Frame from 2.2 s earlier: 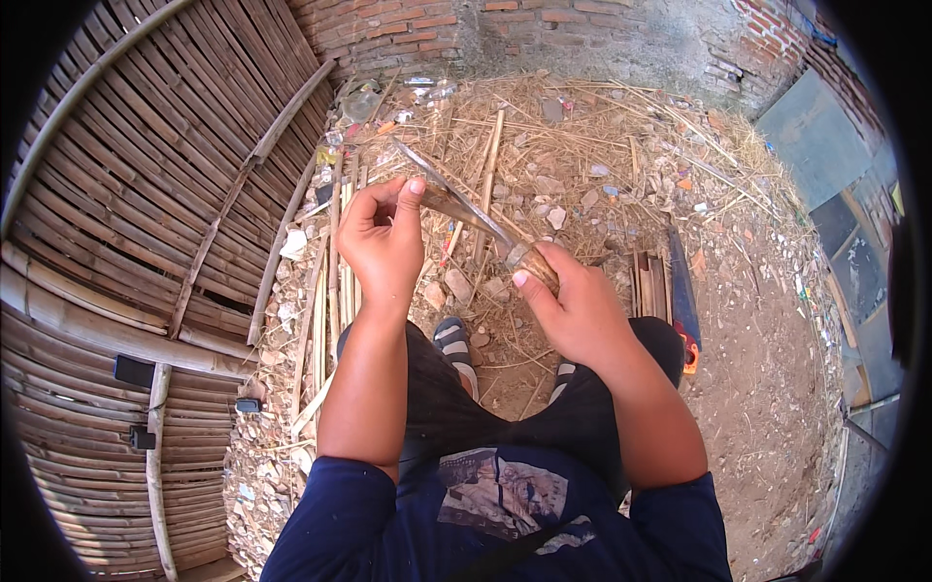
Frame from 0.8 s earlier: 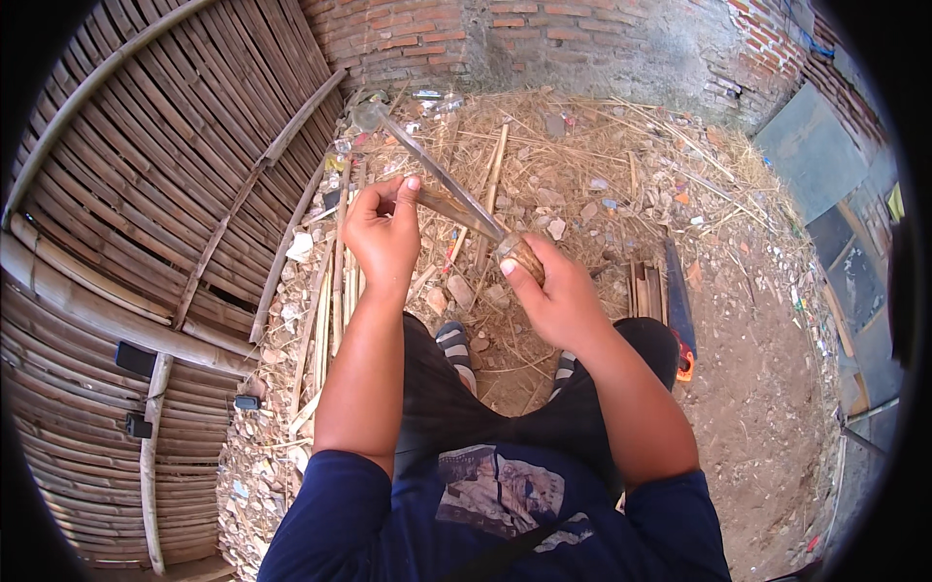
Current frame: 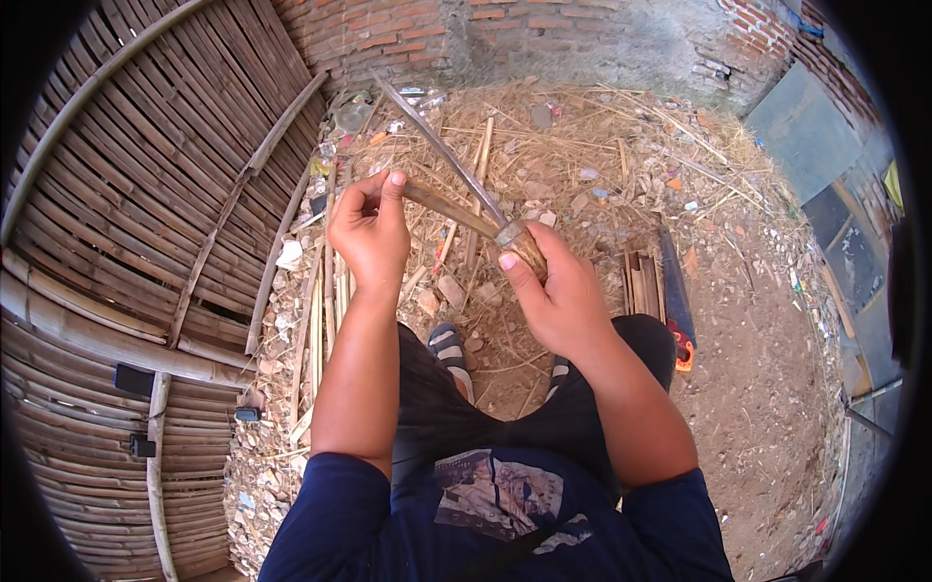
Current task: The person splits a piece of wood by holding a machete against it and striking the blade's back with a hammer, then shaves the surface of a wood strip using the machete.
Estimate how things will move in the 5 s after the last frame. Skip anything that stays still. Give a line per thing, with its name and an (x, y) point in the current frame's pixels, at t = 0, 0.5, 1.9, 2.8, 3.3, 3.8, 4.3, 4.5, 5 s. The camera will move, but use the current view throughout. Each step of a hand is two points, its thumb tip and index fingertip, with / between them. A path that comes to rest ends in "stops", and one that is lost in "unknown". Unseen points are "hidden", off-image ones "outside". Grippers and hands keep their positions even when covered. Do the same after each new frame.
machete with wooden handle: (469, 180) (462, 216) (473, 232) (505, 254) (486, 237) (427, 217) (436, 257) (429, 263) (420, 305)
long flat bamboo strip: (454, 211) (448, 209) (442, 220) (445, 219) (411, 224) (404, 184) (417, 224) (408, 220) (432, 220)
left hand: (398, 174)/(388, 179) (402, 178)/(393, 181) (379, 187)/(373, 190) (365, 188)/(361, 189) (304, 222)/(317, 209) (278, 336)/(273, 338) (357, 371)/(359, 383) (361, 375)/(366, 388) (371, 374)/(377, 393)
right hand: (507, 263)/(522, 232) (499, 280)/(516, 251) (498, 284)/(514, 259) (520, 290)/(533, 282) (519, 289)/(533, 265) (496, 260)/(489, 224) (490, 300)/(499, 278) (486, 303)/(498, 284) (487, 308)/(492, 284)

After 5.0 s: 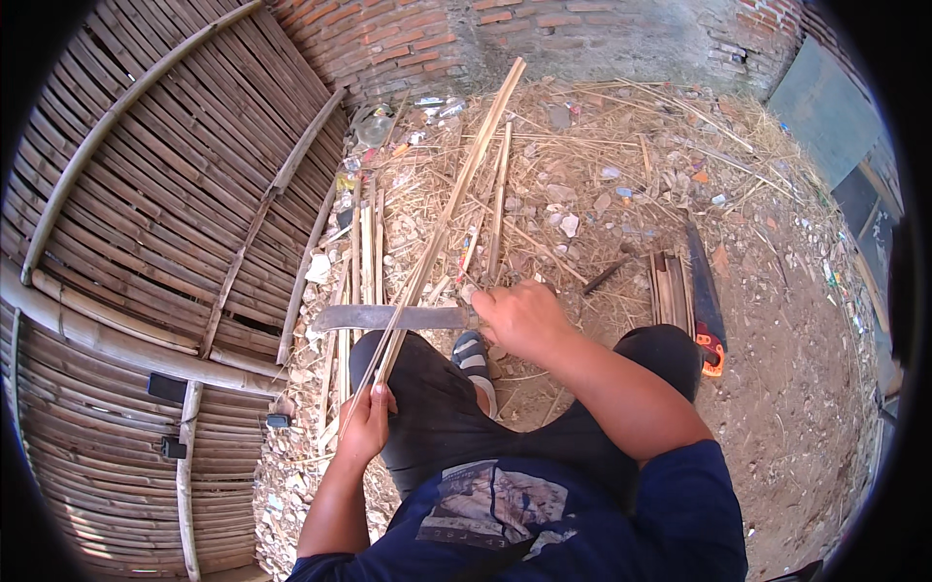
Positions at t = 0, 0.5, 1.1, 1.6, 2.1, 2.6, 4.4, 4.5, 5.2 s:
machete with wooden handle: (425, 317) (463, 252) (476, 250) (600, 182) (499, 196) (416, 407) (420, 338) (419, 348) (441, 274)
long flat bamboo strip: (437, 233) (460, 247) (443, 282) (424, 320) (386, 247) (307, 281) (435, 277) (440, 272) (445, 292)
left hand: (379, 384)/(388, 402) (378, 400)/(383, 417) (339, 434)/(342, 448) (306, 458)/(305, 469) (333, 415)/(346, 435) (307, 422)/(335, 439) (371, 447)/(380, 460) (371, 448)/(382, 462) (370, 323)/(362, 338)
right hand: (493, 318)/(497, 295) (515, 291)/(522, 274) (526, 289)/(525, 271) (594, 230)/(605, 226) (511, 276)/(529, 252) (482, 444)/(465, 430) (492, 329)/(484, 311) (489, 338)/(480, 322) (502, 294)/(492, 271)

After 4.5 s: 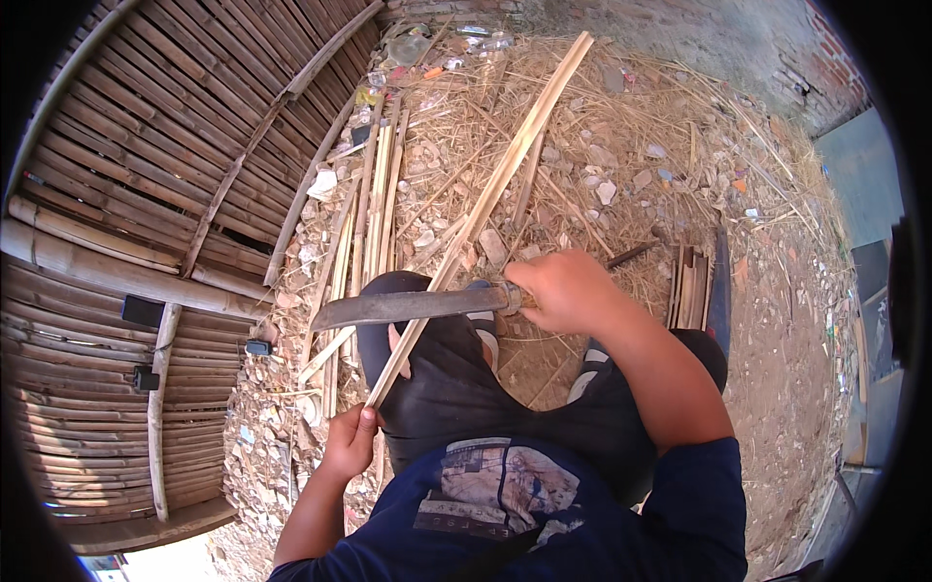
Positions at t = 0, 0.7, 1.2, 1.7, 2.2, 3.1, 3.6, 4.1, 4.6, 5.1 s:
machete with wooden handle: (444, 303) (485, 220) (505, 179) (542, 158) (583, 124) (562, 145) (576, 138) (585, 132) (570, 161) (563, 182)
long flat bamboo strip: (478, 215) (503, 248) (456, 211) (500, 190) (525, 171) (542, 148) (534, 150) (540, 153) (551, 158) (541, 188)
left hand: (370, 409)/(379, 422) (407, 275)/(384, 285) (277, 196)/(295, 163) (388, 78)/(402, 62) (402, 30)/(434, 17) (472, 48)/(467, 51) (468, 53)/(453, 57) (478, 58)/(467, 64) (495, 61)/(478, 55) (469, 73)/(457, 70)
right hand: (528, 306)/(521, 284) (550, 258)/(545, 229) (542, 233)/(548, 214) (567, 227)/(582, 217) (606, 213)/(595, 221) (591, 237)/(583, 219) (600, 234)/(599, 233) (609, 232)/(606, 236) (593, 254)/(607, 254) (590, 255)/(616, 259)

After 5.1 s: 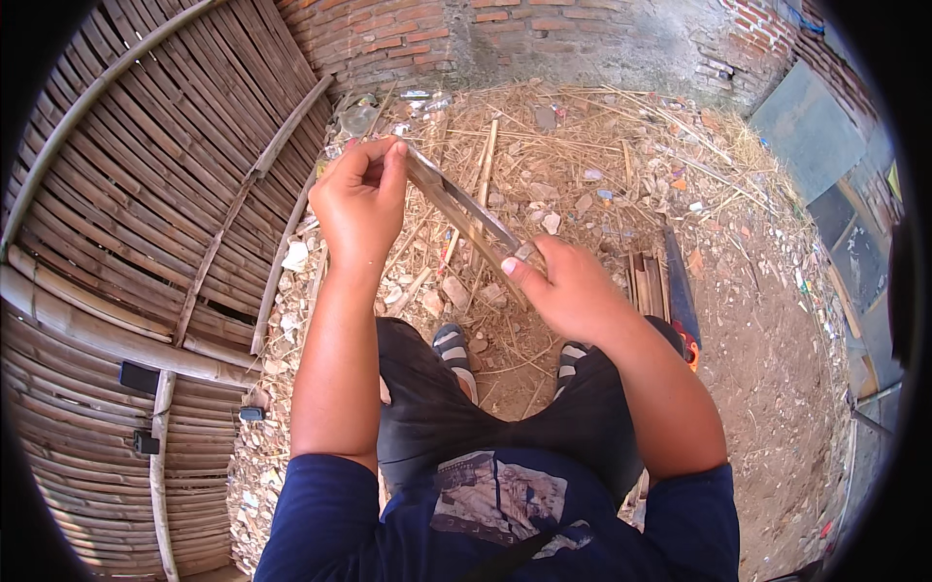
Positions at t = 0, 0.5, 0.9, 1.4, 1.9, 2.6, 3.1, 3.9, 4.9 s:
machete with wooden handle: (481, 214) (472, 218) (468, 215) (466, 231) (478, 244) (495, 251) (514, 317) (550, 264) (448, 224)
long flat bamboo strip: (463, 221) (457, 224) (452, 215) (446, 220) (450, 224) (437, 227) (438, 239) (407, 219) (428, 200)
left hand: (397, 145)/(389, 144) (398, 155)/(388, 152) (401, 151)/(392, 148) (389, 153)/(380, 149) (386, 155)/(380, 152) (361, 167)/(358, 166) (329, 177)/(345, 168) (266, 179)/(299, 195) (319, 160)/(348, 176)
right hand: (510, 263)/(538, 265) (504, 275)/(533, 270) (491, 278)/(513, 272) (492, 274)/(515, 271) (498, 291)/(522, 288) (512, 288)/(532, 295) (526, 345)/(542, 357) (572, 297)/(585, 299) (467, 274)/(487, 276)

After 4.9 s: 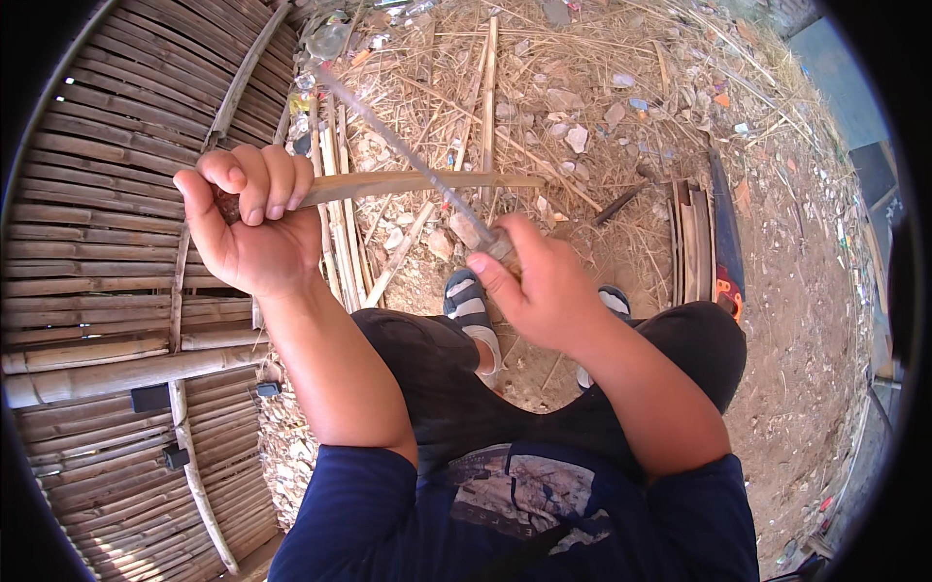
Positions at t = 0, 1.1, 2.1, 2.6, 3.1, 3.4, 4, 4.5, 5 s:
machete with wooden handle: (437, 183) (459, 196) (520, 154) (516, 158) (515, 167) (570, 128) (553, 133) (464, 172) (479, 159)
long flat bamboo strip: (386, 182) (373, 200) (391, 200) (398, 202) (394, 195) (366, 228) (378, 209) (361, 215) (348, 210)
left hand: (179, 181)/(229, 191) (169, 244)/(205, 237) (162, 206)/(218, 213) (168, 233)/(227, 217) (146, 239)/(223, 218) (94, 332)/(133, 316) (139, 223)/(214, 230) (160, 236)/(210, 240) (154, 213)/(202, 229)
right hand: (473, 264)/(503, 254) (485, 239)/(512, 232) (531, 235)/(546, 213) (541, 250)/(553, 223) (543, 245)/(557, 225) (572, 211)/(582, 186) (536, 218)/(553, 195) (507, 267)/(519, 242) (503, 247)/(514, 226)

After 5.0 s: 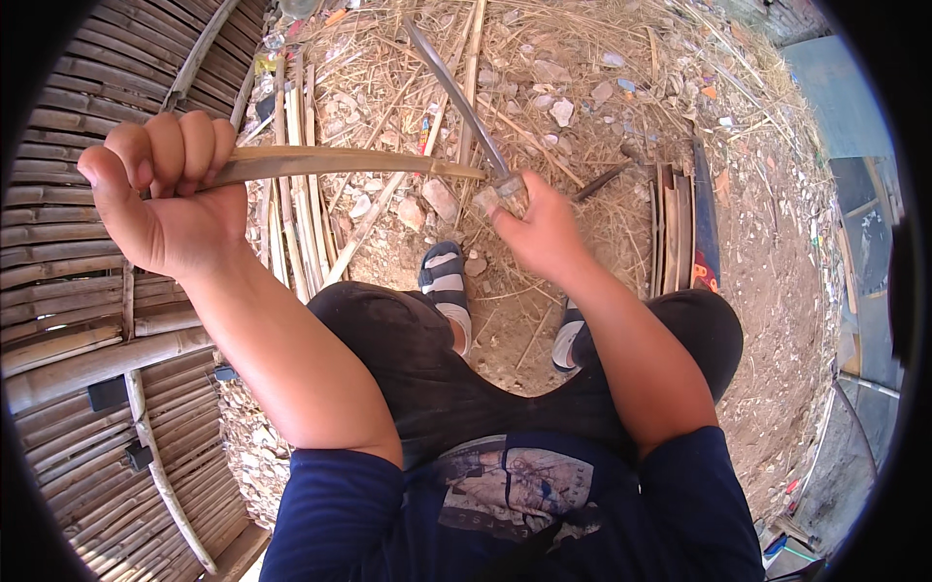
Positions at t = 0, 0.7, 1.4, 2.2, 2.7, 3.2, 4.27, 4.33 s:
machete with wooden handle: (472, 119) (457, 199) (421, 180) (458, 200) (416, 193) (513, 118) (482, 209) (483, 190)
long flat bamboo strip: (335, 160) (324, 169) (320, 172) (332, 165) (338, 167) (333, 176) (318, 186) (314, 184)
left hand: (81, 166)/(142, 189) (81, 165)/(135, 179) (82, 199)/(133, 186) (68, 176)/(143, 184) (72, 186)/(139, 192) (65, 214)/(100, 221) (66, 247)/(130, 237) (66, 246)/(130, 236)
right hand: (494, 217)/(504, 195) (482, 258)/(494, 237) (462, 250)/(474, 226) (475, 256)/(486, 235) (464, 258)/(477, 234) (500, 190)/(512, 183) (493, 255)/(501, 231) (499, 247)/(508, 227)

